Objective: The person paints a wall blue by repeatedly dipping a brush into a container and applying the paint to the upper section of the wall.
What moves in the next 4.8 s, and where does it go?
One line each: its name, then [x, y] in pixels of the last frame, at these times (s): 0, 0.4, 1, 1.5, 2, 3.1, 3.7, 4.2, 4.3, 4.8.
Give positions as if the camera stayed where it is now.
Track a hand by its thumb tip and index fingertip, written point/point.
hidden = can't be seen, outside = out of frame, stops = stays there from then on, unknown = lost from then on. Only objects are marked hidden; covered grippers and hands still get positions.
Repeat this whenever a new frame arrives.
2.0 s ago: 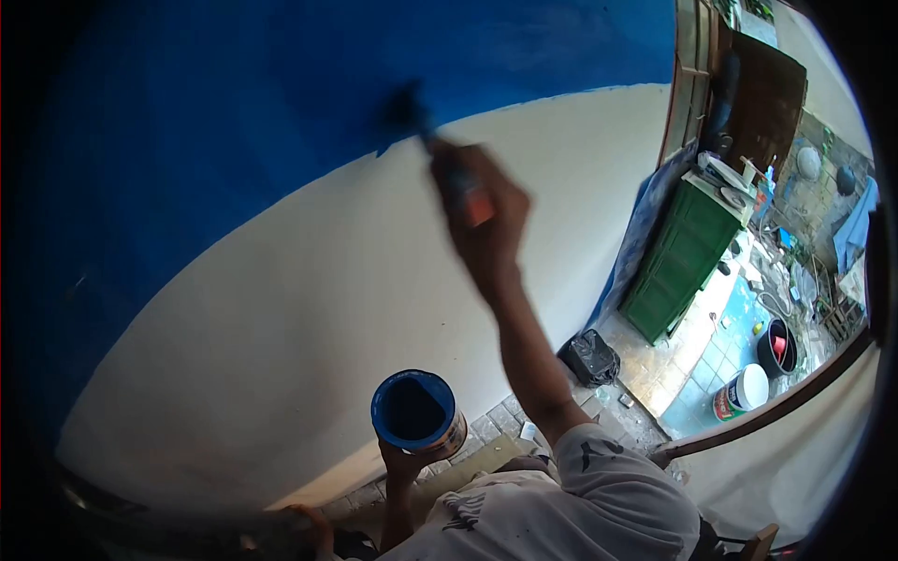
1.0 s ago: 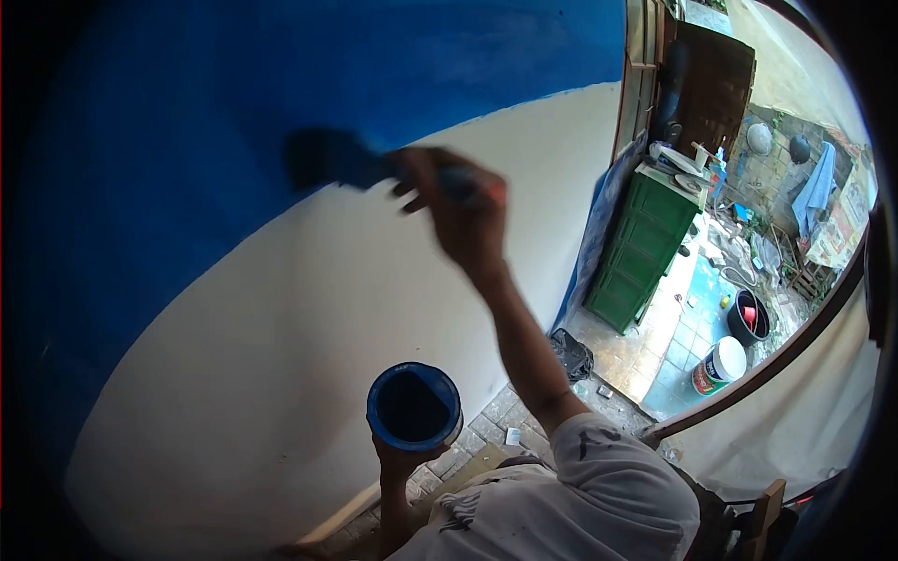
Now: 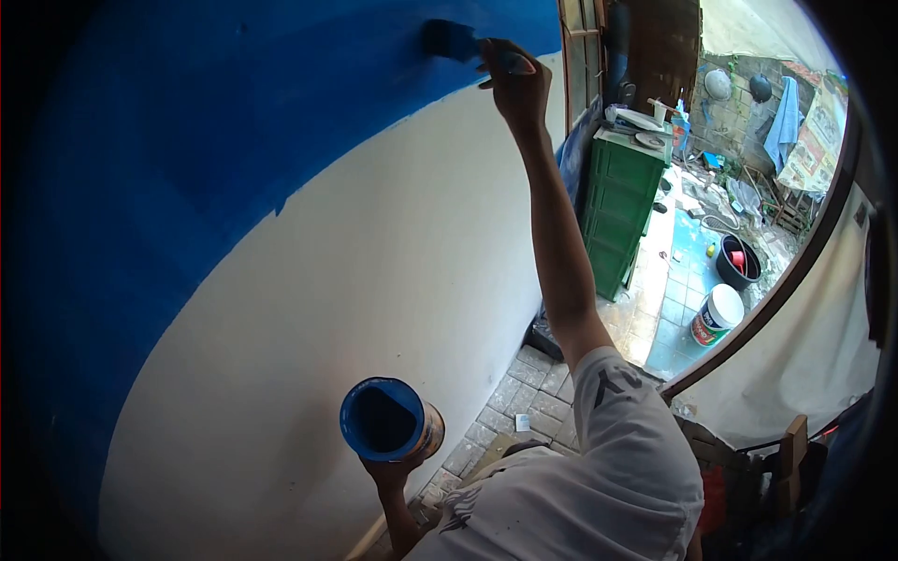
blue paintbrush with orange handle tip: [474, 48] [353, 142] [421, 74] [500, 47] [513, 47] [352, 178] [260, 263] [295, 232] [301, 265] [440, 409]
open can of blue paint: [390, 422] [424, 387] [463, 353] [489, 349] [454, 394] [389, 460] [407, 450] [395, 445] [392, 444] [394, 431]
left hand: [428, 450]/[381, 422] [456, 416]/[407, 388] [497, 379]/[452, 353] [528, 375]/[475, 348] [495, 412]/[434, 398] [431, 487]/[371, 458] [445, 478]/[386, 441] unknown
right hand: [476, 49]/[473, 44] [365, 157]/[360, 140] [423, 89]/[422, 73] [519, 37]/[506, 41] [513, 53]/[517, 47] [354, 194]/[353, 179] [279, 280]/[276, 267] [319, 243]/[319, 224] [318, 276]/[314, 259] [450, 387]/[449, 389]

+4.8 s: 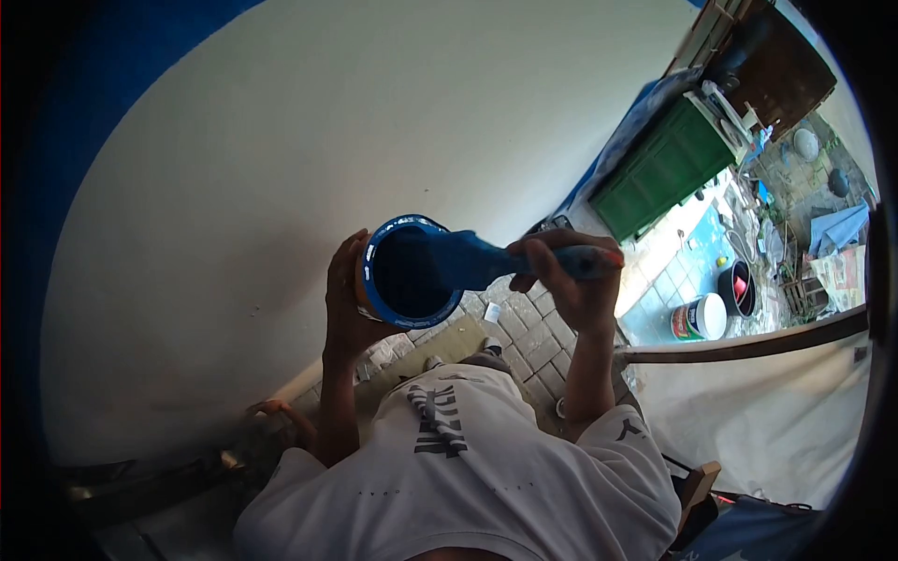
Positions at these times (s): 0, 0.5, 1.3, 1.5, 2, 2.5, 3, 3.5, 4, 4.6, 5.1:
blue paintbrush with orange handle tip: [498, 262] [429, 281] [522, 178] [528, 61] outside outside outside outside [497, 244] [415, 270] [490, 237]
open can of blue paint: [407, 273] [407, 272] [399, 265] [404, 269] [393, 273] [406, 266] [415, 267] [417, 272] [413, 257] [403, 265] [394, 254]
left hand: [421, 317]/[359, 237] [423, 318]/[380, 244] [423, 316]/[345, 249] [427, 321]/[351, 252] [421, 323]/[344, 258] [431, 318]/[357, 250] [438, 317]/[372, 250] [441, 323]/[373, 254] [422, 301]/[365, 232] [425, 306]/[368, 240] [419, 299]/[345, 237]
right hand: [526, 240]/[516, 243] [423, 282]/[428, 272] [575, 163]/[547, 170] [589, 72]/[561, 63] outside outside outside outside [506, 219]/[506, 226] [408, 277]/[408, 257] [528, 221]/[515, 223]

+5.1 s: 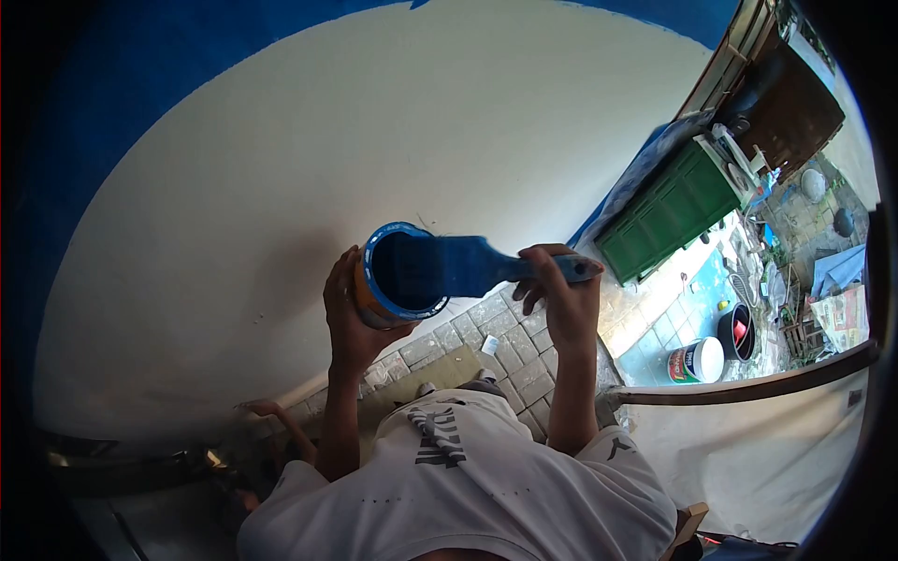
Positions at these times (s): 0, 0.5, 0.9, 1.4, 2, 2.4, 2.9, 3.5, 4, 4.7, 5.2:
blue paintbrush with orange handle tip: [491, 266] [535, 183] outside outside outside outside [427, 10] [642, 31] [622, 4] [543, 18] outside
open can of blue paint: [400, 275] [407, 277] [405, 283] [397, 282] [394, 285] [401, 283] [410, 294] [415, 289] [462, 269] [476, 255] [453, 258]
left hand: [419, 321]/[356, 253] [426, 329]/[359, 257] [425, 334]/[358, 261] [420, 333]/[351, 265] [419, 335]/[348, 267] [423, 334]/[355, 262] [428, 344]/[367, 270] [436, 337]/[368, 270] [487, 319]/[413, 250] [506, 299]/[438, 243] [483, 305]/[414, 245]
right hand: [527, 254]/[515, 255] [584, 186]/[567, 181] outside outside outside [459, 23]/[476, 2] [408, 54]/[423, 18] [659, 37]/[654, 35] [658, 18]/[648, 20] [558, 42]/[567, 34] [485, 22]/outside

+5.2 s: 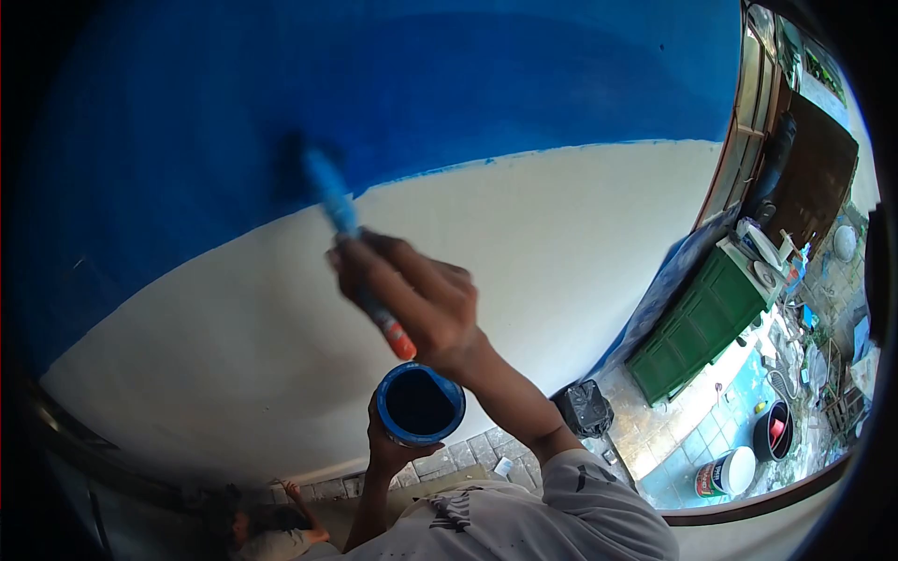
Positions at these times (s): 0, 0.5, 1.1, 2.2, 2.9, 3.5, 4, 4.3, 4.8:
blue paintbrush with orange handle tip: [347, 227] [388, 187] [483, 176] [409, 199] [373, 227] [360, 187] [383, 135] [348, 183] [313, 255]
open can of blue paint: [420, 404] [398, 412] [420, 425] [399, 421] [391, 428] [373, 427] [379, 424] [377, 428] [361, 430]
left hand: [442, 446]/[385, 389] [419, 457]/[370, 395] [429, 473]/[401, 404] [407, 464]/[383, 396] [397, 468]/[369, 400] [381, 468]/[355, 403] [388, 467]/[358, 399] [388, 472]/[356, 404] [377, 472]/[340, 407]
right hand: [355, 260]/[358, 232] [389, 211]/[400, 197] [487, 203]/[495, 178] [415, 228]/[420, 206] [378, 239]/[388, 226] [377, 220]/[367, 176] [386, 157]/[391, 126] [349, 221]/[343, 178] [331, 297]/[298, 265]

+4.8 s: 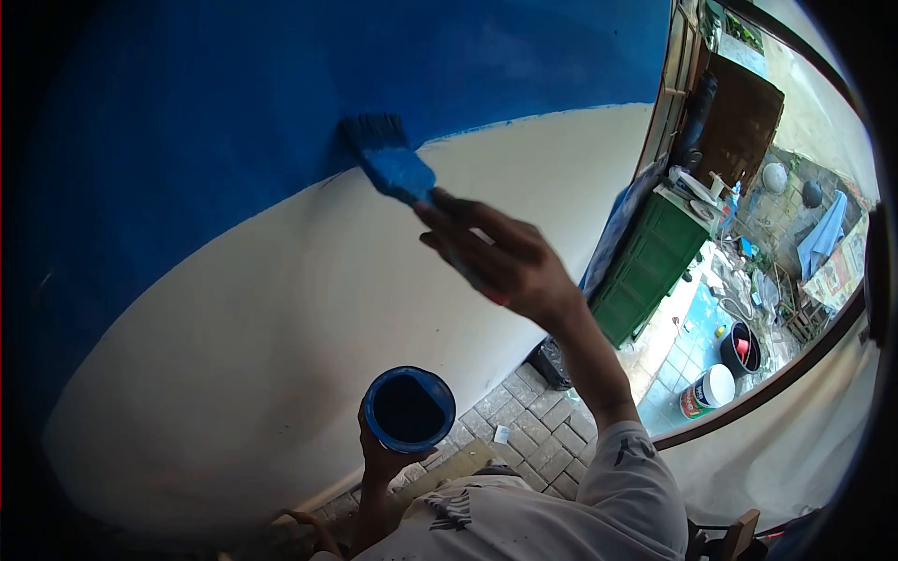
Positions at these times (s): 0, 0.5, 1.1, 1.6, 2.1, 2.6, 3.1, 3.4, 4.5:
blue paintbrush with orange handle tip: [421, 194] [440, 167] [443, 390] [411, 421] [475, 392] [499, 377] [494, 368] [441, 411] [505, 332]
open can of blue paint: [408, 411] [405, 414] [389, 399] [412, 415] [416, 413] [420, 411] [421, 407] [427, 411] [415, 395]
left hand: [437, 449]/[379, 394] [432, 454]/[373, 399] [407, 433]/[347, 379] [426, 441]/[374, 393] unknown
right hand: [431, 239]/[417, 200] [451, 225]/[439, 182] [447, 390]/[449, 383] [414, 432]/[402, 411] [486, 380]/[484, 380] [532, 347]/[519, 357] [522, 344]/[510, 352] [437, 415]/[438, 403] [538, 316]/[525, 316]

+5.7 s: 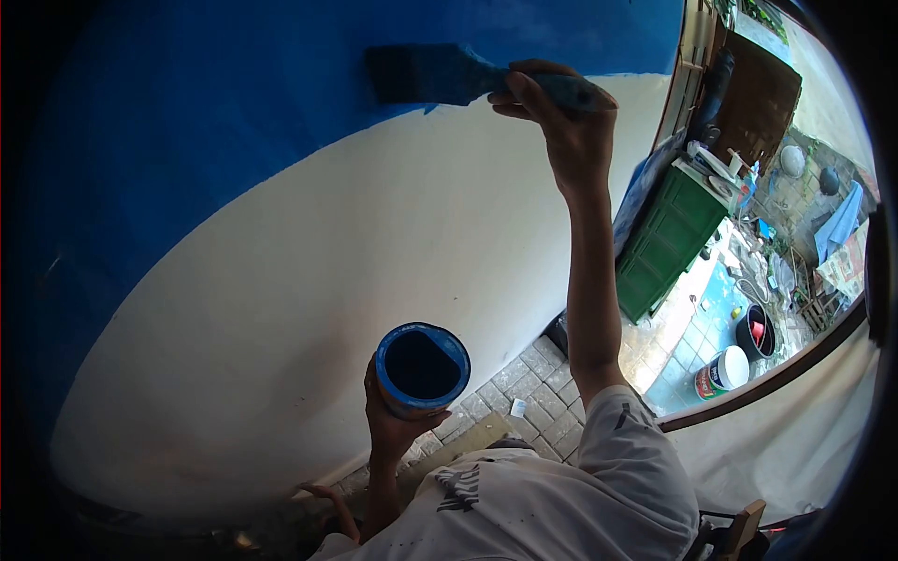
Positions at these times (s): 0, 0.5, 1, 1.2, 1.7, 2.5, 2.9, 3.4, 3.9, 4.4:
blue paintbrush with orange handle tip: [484, 79] [477, 107] [553, 87] [498, 101] [561, 92] [635, 90] [540, 115] [590, 87] [673, 74] [666, 47]
open can of blue paint: [422, 369] [436, 366] [440, 362] [451, 352] [466, 337] [494, 324] [510, 322] [501, 330] [506, 334] [530, 321]
left hand: [450, 415]/[381, 356] [462, 412]/[398, 351] [468, 407]/[407, 349] [477, 399]/[416, 341] [496, 379]/[433, 327] [529, 357]/[464, 318] [543, 351]/[481, 314] [535, 362]/[471, 327] [539, 362]/[478, 327] [554, 357]/[503, 312]
right hand: [517, 78]/[512, 65] [492, 110]/[493, 95] [564, 91]/[566, 77] [510, 104]/[509, 93] [582, 95]/[578, 87] [632, 99]/[637, 90] [541, 146]/[553, 117] [584, 108]/[594, 90] [669, 73]/[666, 68] [673, 51]/[669, 46]

